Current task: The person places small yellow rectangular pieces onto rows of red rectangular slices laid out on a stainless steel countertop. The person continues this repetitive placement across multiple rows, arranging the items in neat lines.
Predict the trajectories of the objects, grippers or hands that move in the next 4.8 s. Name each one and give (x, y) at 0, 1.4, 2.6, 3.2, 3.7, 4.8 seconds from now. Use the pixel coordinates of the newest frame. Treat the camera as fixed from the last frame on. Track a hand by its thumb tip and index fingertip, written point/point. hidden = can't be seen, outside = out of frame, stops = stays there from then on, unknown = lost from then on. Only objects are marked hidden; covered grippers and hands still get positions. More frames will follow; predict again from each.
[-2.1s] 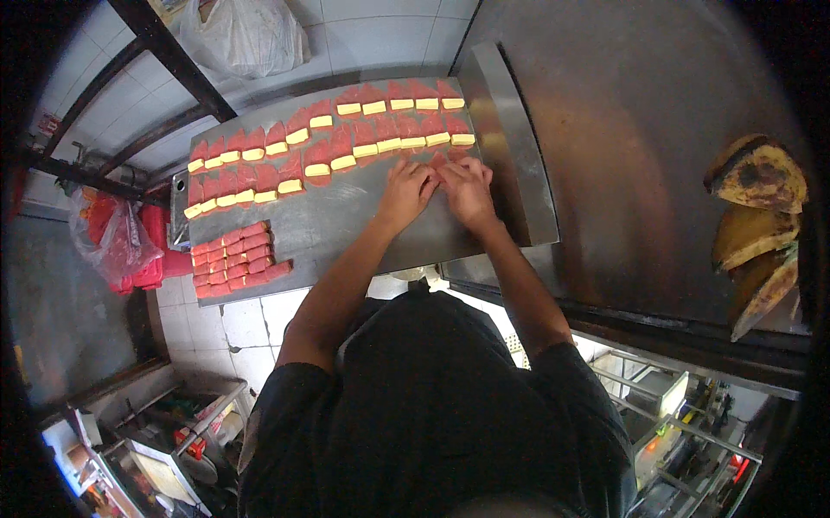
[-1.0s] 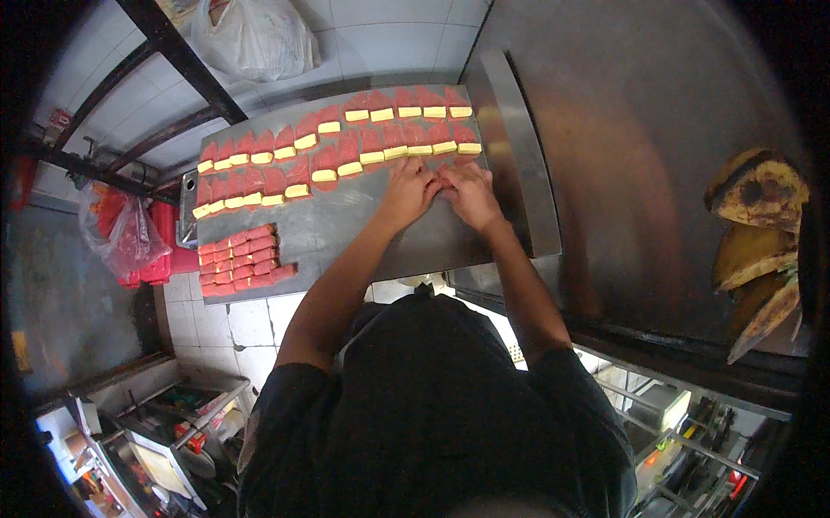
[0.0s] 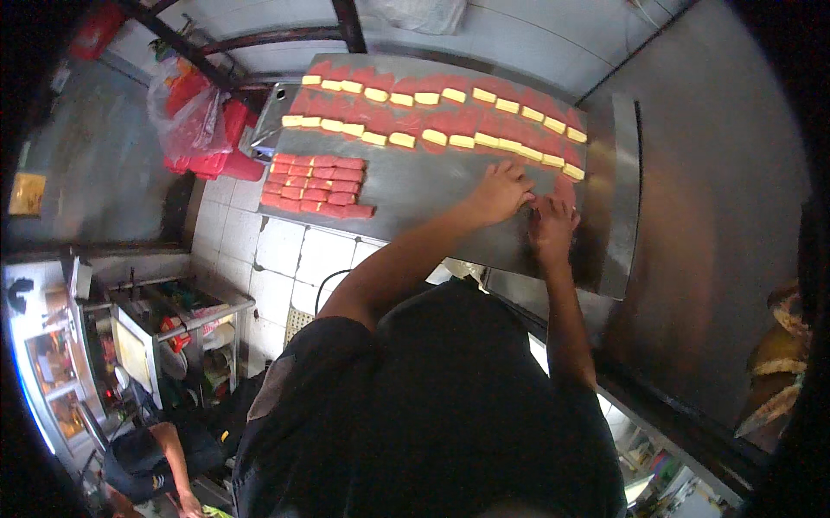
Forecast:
red slice with yellow filling: (536, 202) (565, 202) (566, 198) (561, 196) (550, 218) (550, 203)
left hand: (527, 198)/(528, 186) (558, 207)/(566, 200) (555, 202)/(557, 202) (547, 208)/(554, 198) (533, 230)/(535, 222) (546, 206)/(549, 200)
right hand: (533, 212)/(535, 199) (554, 235)/(555, 233) (565, 221)/(569, 212) (558, 214)/(563, 199) (547, 239)/(548, 213) (554, 209)/(553, 200)

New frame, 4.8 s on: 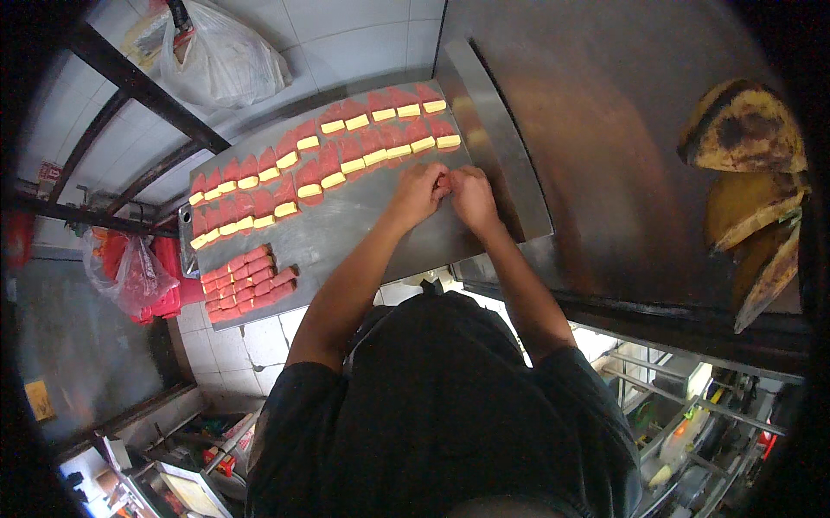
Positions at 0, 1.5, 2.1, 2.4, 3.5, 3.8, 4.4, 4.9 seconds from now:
red slice with yellow filling: (444, 183) (290, 259) stops
left hand: (445, 186)/(444, 178) (374, 203)/(374, 191) (447, 150)/(447, 144) (444, 150)/(443, 140) (437, 155)/(440, 131) (443, 151)/(440, 133) (441, 143)/(437, 130) (438, 138)/(440, 130)
right hand: (454, 184)/(449, 176) (465, 176)/(471, 179) (449, 181)/(451, 176) (449, 182)/(451, 174) (445, 151)/(445, 142) (451, 139)/(452, 137) stops

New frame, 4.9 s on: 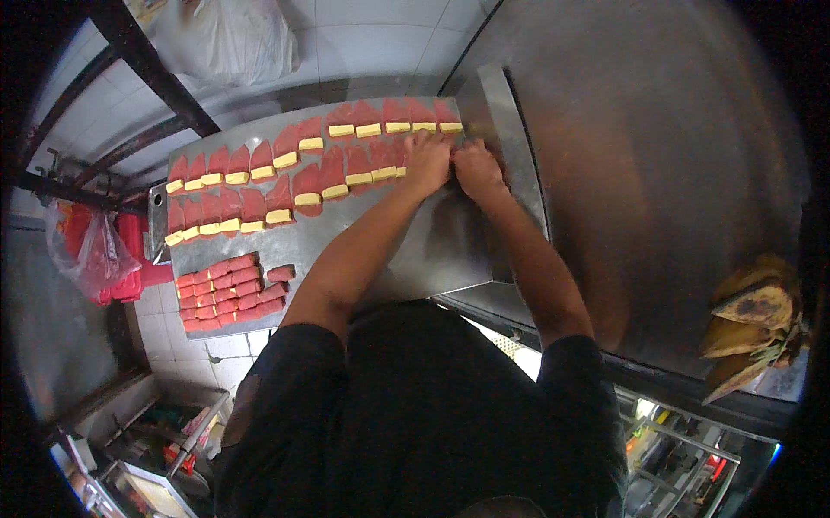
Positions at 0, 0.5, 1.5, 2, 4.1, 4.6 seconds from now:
red slice with yellow filling: (453, 154) (443, 156) (284, 272) (282, 255) stops
left hand: (445, 159)/(448, 151) (437, 147)/(435, 120) (284, 277)/(277, 261) (290, 270)/(272, 261) (422, 164)/(424, 154) (416, 158)/(416, 149)
right hand: (463, 164)/(462, 162) (455, 154)/(456, 154) (437, 213)/(437, 203) (313, 228)/(308, 221) (434, 163)/(431, 161) (433, 158)/(426, 148)

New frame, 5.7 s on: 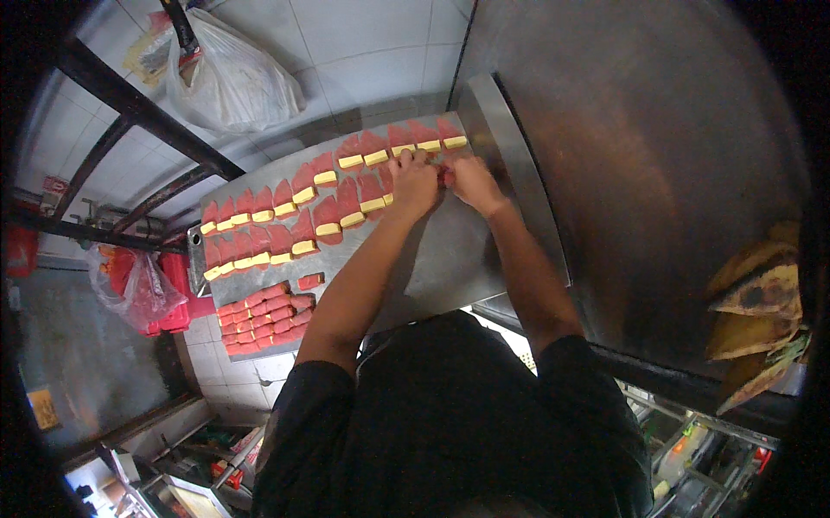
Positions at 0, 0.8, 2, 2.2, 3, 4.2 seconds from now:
red slice with yellow filling: (445, 176) hidden hidden hidden (294, 278) (294, 278)
left hand: (434, 181)/(433, 169) (259, 275)/(247, 267) (321, 307)/(294, 293) (338, 287)/(320, 268) (414, 207)/(422, 183) (418, 193)/(418, 185)
right hand: (448, 177)/(445, 170) (463, 186)/(457, 173) (302, 288)/(284, 275) (391, 229)/(381, 216) (419, 200)/(410, 181) (428, 188)/(420, 168)

